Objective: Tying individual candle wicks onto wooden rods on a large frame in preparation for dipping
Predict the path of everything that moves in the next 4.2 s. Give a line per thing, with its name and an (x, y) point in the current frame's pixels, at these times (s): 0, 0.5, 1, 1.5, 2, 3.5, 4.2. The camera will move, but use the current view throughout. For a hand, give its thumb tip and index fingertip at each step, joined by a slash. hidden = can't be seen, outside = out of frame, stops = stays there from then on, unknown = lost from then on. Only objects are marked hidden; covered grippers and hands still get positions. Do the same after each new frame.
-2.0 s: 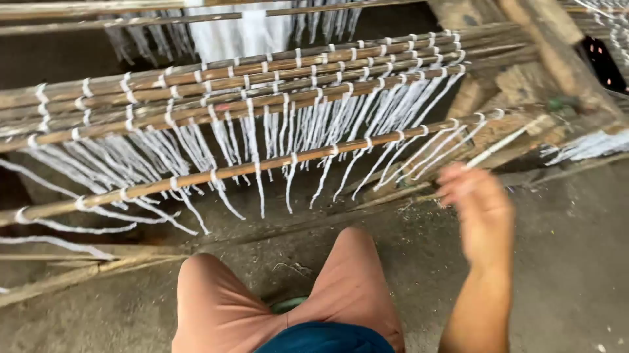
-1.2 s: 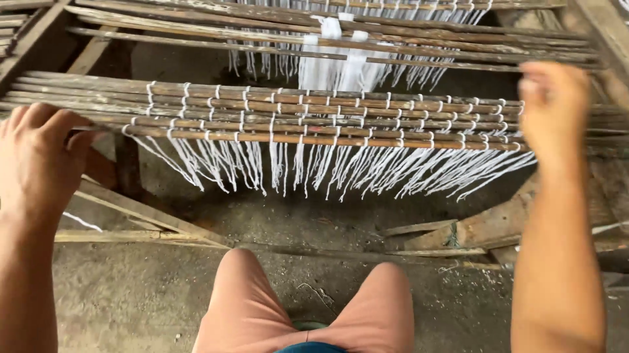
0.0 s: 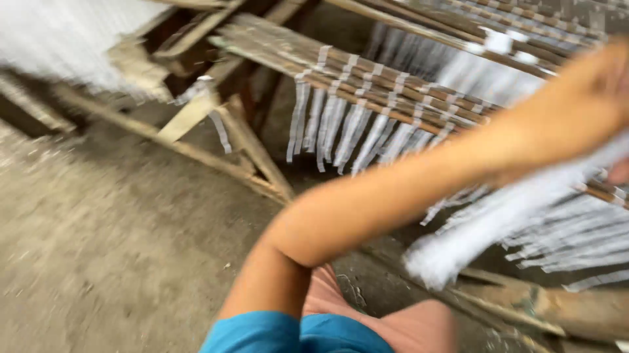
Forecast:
dark mottled wooden rod: hidden (443, 153) (397, 177) (389, 181) stops
bundle of white wicks: (501, 214) (425, 206) (414, 203) (414, 206) (413, 208) (393, 201) (412, 201)
left hand: outside (457, 187)/(460, 186) (413, 201)/(415, 204) (411, 206)/(414, 208) (415, 213)/(417, 214) (390, 204)/(395, 203) (406, 206)/(411, 205)

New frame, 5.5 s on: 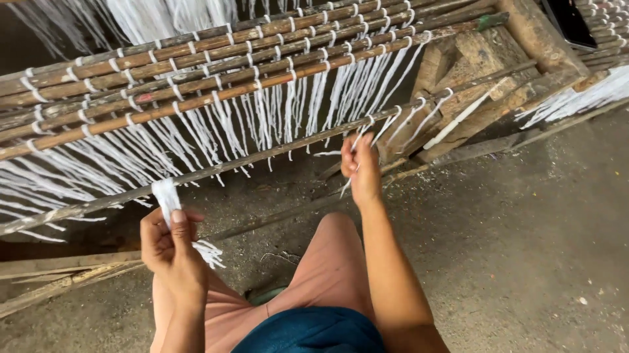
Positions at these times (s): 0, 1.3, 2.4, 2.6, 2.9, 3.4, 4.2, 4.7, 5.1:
bundle of white wicks: (172, 208) (179, 208) (180, 198) (174, 199) (178, 199) (155, 198) (160, 201) (162, 203) (167, 202)
left hand: (177, 215)/(182, 217) (182, 211)/(187, 205) (175, 207)/(184, 198) (171, 208)/(183, 203) (176, 207)/(190, 202) (157, 201)/(166, 194) (162, 204)/(172, 200) (165, 206)/(174, 205) (163, 211)/(170, 206)
right hand: (365, 138)/(344, 155) (245, 162)/(242, 154) (222, 207)/(217, 205) (190, 188)/(188, 180) (212, 173)/(210, 173) (215, 179)/(212, 182) (255, 162)/(233, 177) (268, 166)/(250, 183) (245, 247)/(249, 250)

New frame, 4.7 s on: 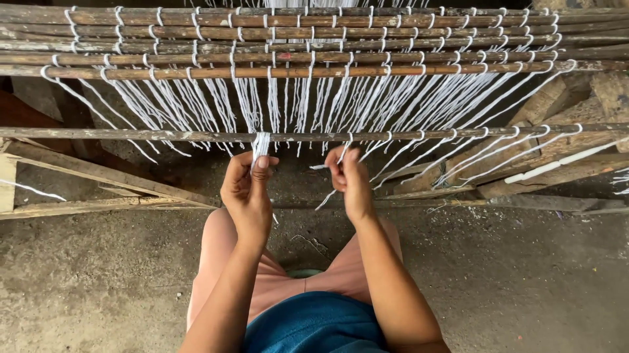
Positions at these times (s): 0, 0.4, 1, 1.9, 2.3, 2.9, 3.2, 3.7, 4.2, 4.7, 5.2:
bundle of white wicks: (259, 154) (263, 155) (232, 152) (227, 153) (226, 150) (203, 143) (171, 142) (179, 151) (190, 171) (175, 150) (151, 146)
left hand: (261, 157)/(268, 160) (258, 162)/(264, 159) (227, 160)/(238, 157) (223, 162)/(234, 158) (220, 162)/(229, 157) (198, 152)/(203, 152) (162, 154)/(172, 151) (176, 162)/(174, 155) (187, 171)/(186, 149) (170, 155)/(179, 148) (148, 147)/(156, 144)
right hand: (351, 150)/(325, 161) (297, 220)/(299, 225) (254, 157)/(255, 147) (315, 131)/(282, 148) (269, 187)/(269, 190) (222, 150)/(217, 150) (228, 189)/(225, 163) (204, 157)/(201, 143) (203, 138)/(206, 142) (207, 143)/(207, 153) (238, 135)/(209, 149)

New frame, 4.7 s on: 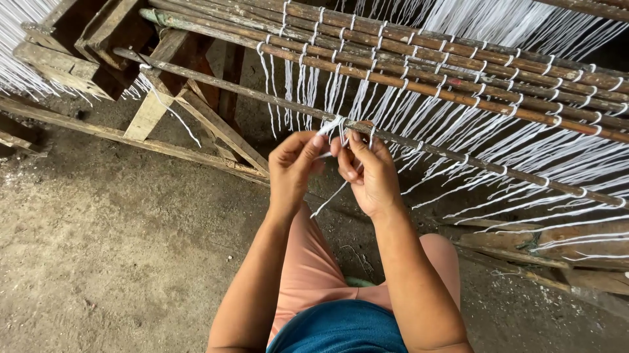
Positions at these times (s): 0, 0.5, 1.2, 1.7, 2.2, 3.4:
bundle of white wicks: (325, 131) (305, 122) (303, 123) (284, 109) (275, 106) (233, 92)
left hand: (322, 134)/(327, 130) (304, 122)/(308, 121) (294, 131)/(300, 131) (276, 116)/(278, 113) (260, 109)/(265, 107) (223, 101)/(229, 101)
right hand: (351, 133)/(348, 142) (380, 134)/(347, 139) (319, 225)/(323, 224) (312, 129)/(300, 126) (305, 152)/(294, 158) (295, 122)/(277, 124)

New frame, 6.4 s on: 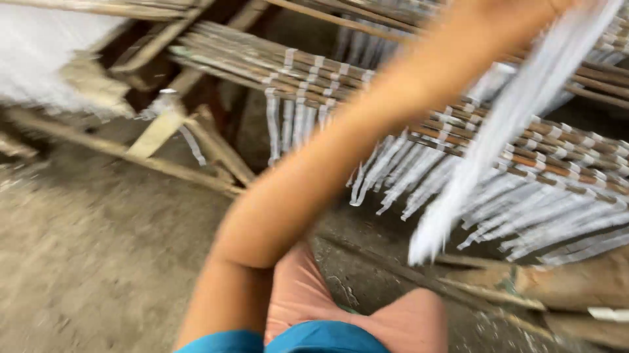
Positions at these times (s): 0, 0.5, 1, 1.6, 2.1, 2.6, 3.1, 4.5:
pale tan wooden rod: hidden (394, 151) (377, 174) stops
bundle of white wicks: (501, 127) (380, 209) (378, 200) (379, 196) (378, 195) (376, 197) (362, 189) (349, 191)
left hand: (505, 52)/(520, 38) (400, 160)/(403, 183) (383, 198)/(384, 195) (374, 198)/(384, 198) (374, 199)/(383, 199) (379, 203)/(382, 200) (368, 192)/(370, 189) (355, 194)/(349, 194)

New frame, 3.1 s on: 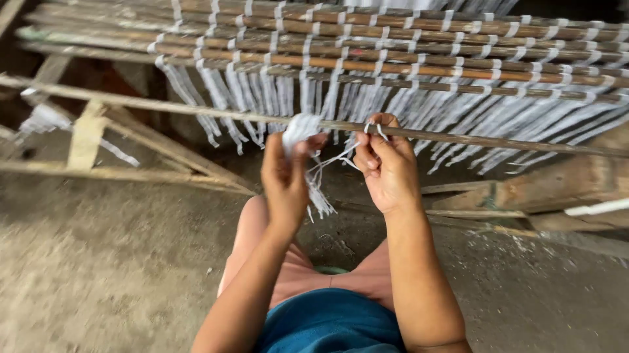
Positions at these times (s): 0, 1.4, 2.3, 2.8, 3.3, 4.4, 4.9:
left hand: (307, 144)/(309, 139) (300, 149)/(297, 150) (294, 152)/(302, 149) (304, 157)/(305, 153) (305, 158)/(306, 153) (312, 158)/(311, 154) (304, 147)/(308, 150)
right hand: (367, 133)/(370, 123) (395, 186)/(389, 192) (322, 129)/(322, 126) (323, 134)/(322, 133) (311, 144)/(310, 142) (317, 141)/(318, 139) (328, 137)/(325, 137)

